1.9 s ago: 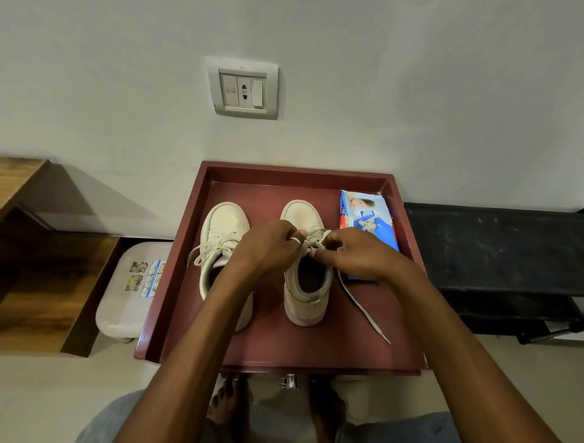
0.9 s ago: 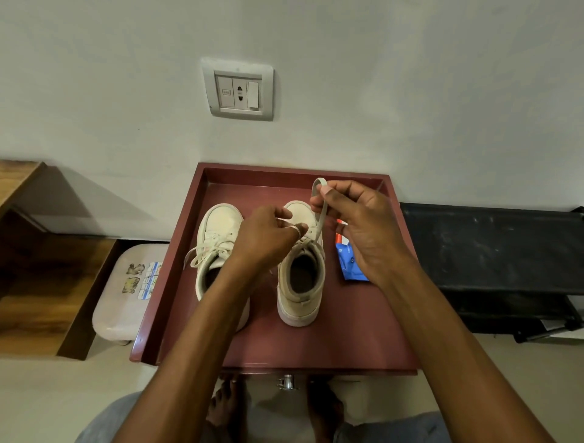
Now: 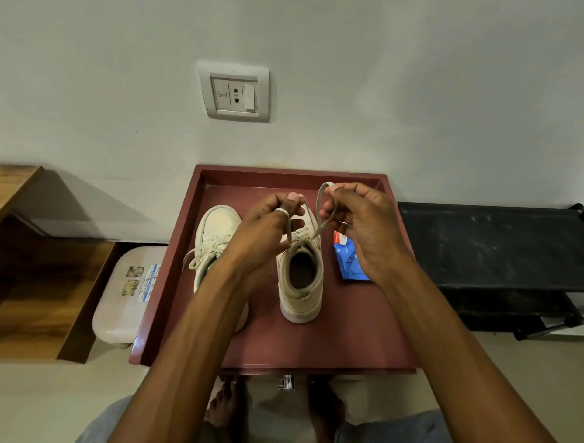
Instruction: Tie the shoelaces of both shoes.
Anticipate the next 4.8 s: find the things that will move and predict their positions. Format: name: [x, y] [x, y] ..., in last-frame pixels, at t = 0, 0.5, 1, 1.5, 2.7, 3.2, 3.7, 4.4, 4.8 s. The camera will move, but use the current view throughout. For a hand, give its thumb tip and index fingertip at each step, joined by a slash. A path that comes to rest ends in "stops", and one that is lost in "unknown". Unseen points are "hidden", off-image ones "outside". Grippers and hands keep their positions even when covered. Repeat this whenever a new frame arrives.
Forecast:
left hand: [297, 196]/[307, 203] [292, 201]/[307, 205] [270, 163]/[283, 154] [302, 156]/[307, 139] [300, 169]/[298, 141] [298, 175]/[297, 152] [295, 170]/[299, 148] [205, 210]/[212, 210] [217, 216]/[193, 212]
right hand: [333, 190]/[325, 194] [334, 188]/[326, 194] [332, 186]/[326, 191] [316, 157]/[309, 153] [309, 165]/[304, 174] [301, 174]/[322, 169] [342, 134]/[331, 157] [411, 199]/[406, 209] [399, 195]/[417, 217]

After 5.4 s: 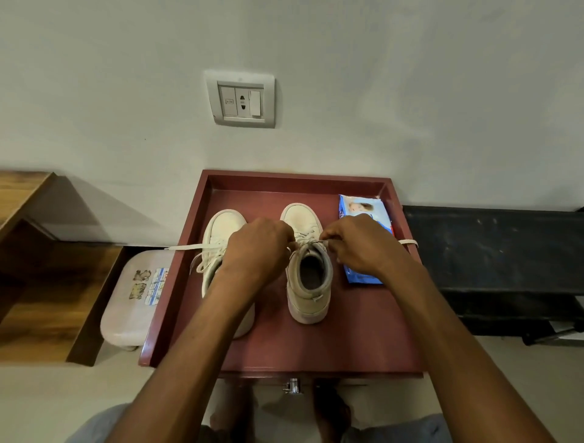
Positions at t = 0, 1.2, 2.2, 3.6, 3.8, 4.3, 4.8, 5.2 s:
left hand: [291, 241]/[290, 241] [300, 216]/[306, 221] [309, 221]/[310, 210] [309, 235]/[312, 227] [302, 241]/[312, 234] [310, 250]/[319, 235] [297, 225]/[302, 233] [302, 220]/[302, 227]
right hand: [328, 238]/[319, 241] [323, 215]/[325, 240] [322, 222]/[319, 213] [317, 211]/[311, 227] [315, 220]/[310, 234] [322, 228]/[314, 232] [310, 214]/[333, 242] [305, 233]/[313, 239]

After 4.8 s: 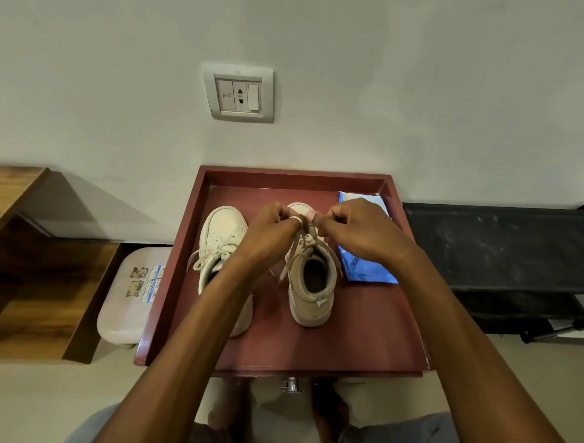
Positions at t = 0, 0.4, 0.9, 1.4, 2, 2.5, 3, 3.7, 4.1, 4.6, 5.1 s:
left hand: [296, 222]/[301, 230] [301, 217]/[301, 224] [302, 216]/[307, 227] [301, 217]/[304, 231] [270, 234]/[262, 234] [274, 241]/[270, 232] [306, 243]/[304, 230] [305, 253]/[302, 242] [303, 258]/[295, 236] [301, 243]/[296, 228] [302, 263]/[304, 248]
right hand: [310, 211]/[333, 240] [304, 230]/[313, 237] [312, 222]/[319, 224] [316, 222]/[315, 223] [350, 238]/[353, 246] [351, 237]/[348, 245] [316, 270]/[317, 231] [318, 252]/[328, 247] [318, 252]/[331, 251] [320, 253]/[327, 258] [324, 250]/[325, 258]

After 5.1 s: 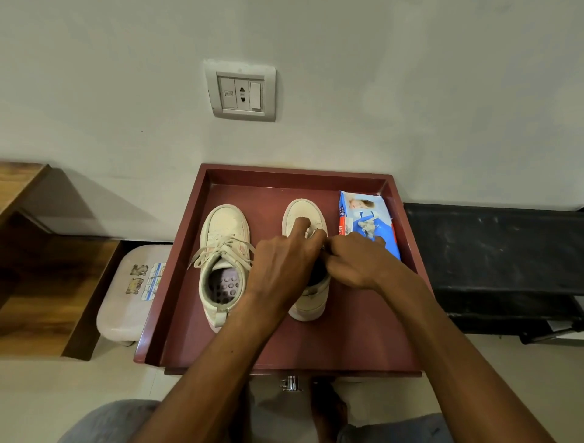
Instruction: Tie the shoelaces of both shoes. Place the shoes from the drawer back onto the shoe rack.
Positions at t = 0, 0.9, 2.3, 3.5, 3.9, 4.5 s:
cream sneaker (right foot): [312, 262] [315, 262] [306, 262] [301, 260] [301, 259] [294, 293]
cream sneaker (left foot): [224, 264] [224, 264] [224, 264] [209, 274] [210, 277] [170, 417]
left hand: [302, 262]/[304, 247] [303, 258]/[301, 256] [308, 246]/[309, 224] [240, 316]/[231, 277] [231, 305]/[229, 293] [252, 384]/[250, 364]
right hand: [325, 249]/[325, 257] [328, 249]/[327, 256] [305, 281]/[312, 276] [299, 314]/[300, 282] [290, 309]/[299, 283] [292, 389]/[281, 335]

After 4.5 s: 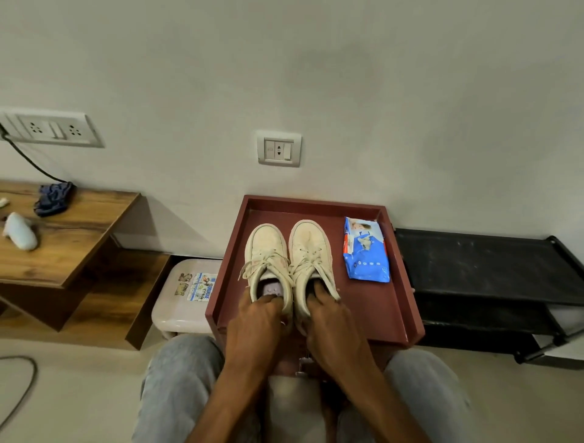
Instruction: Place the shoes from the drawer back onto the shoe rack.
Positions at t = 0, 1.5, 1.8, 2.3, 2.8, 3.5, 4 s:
cream sneaker (right foot): [311, 267] outside [570, 370] [517, 327] [498, 315] [486, 315] [487, 315]
cream sneaker (left foot): [268, 271] [529, 337] [522, 356] [479, 316] [459, 307] [444, 307] [447, 307]
left hand: [286, 315]/[284, 308] outside [577, 406]/[564, 402] [506, 345]/[500, 345] [481, 315]/[481, 320] [463, 316]/[463, 318] [468, 321]/[464, 310]
right hand: [308, 324]/[302, 293] outside outside/[579, 415] [519, 360]/[508, 349] [493, 324]/[488, 315] [484, 325]/[482, 311] [483, 328]/[486, 308]

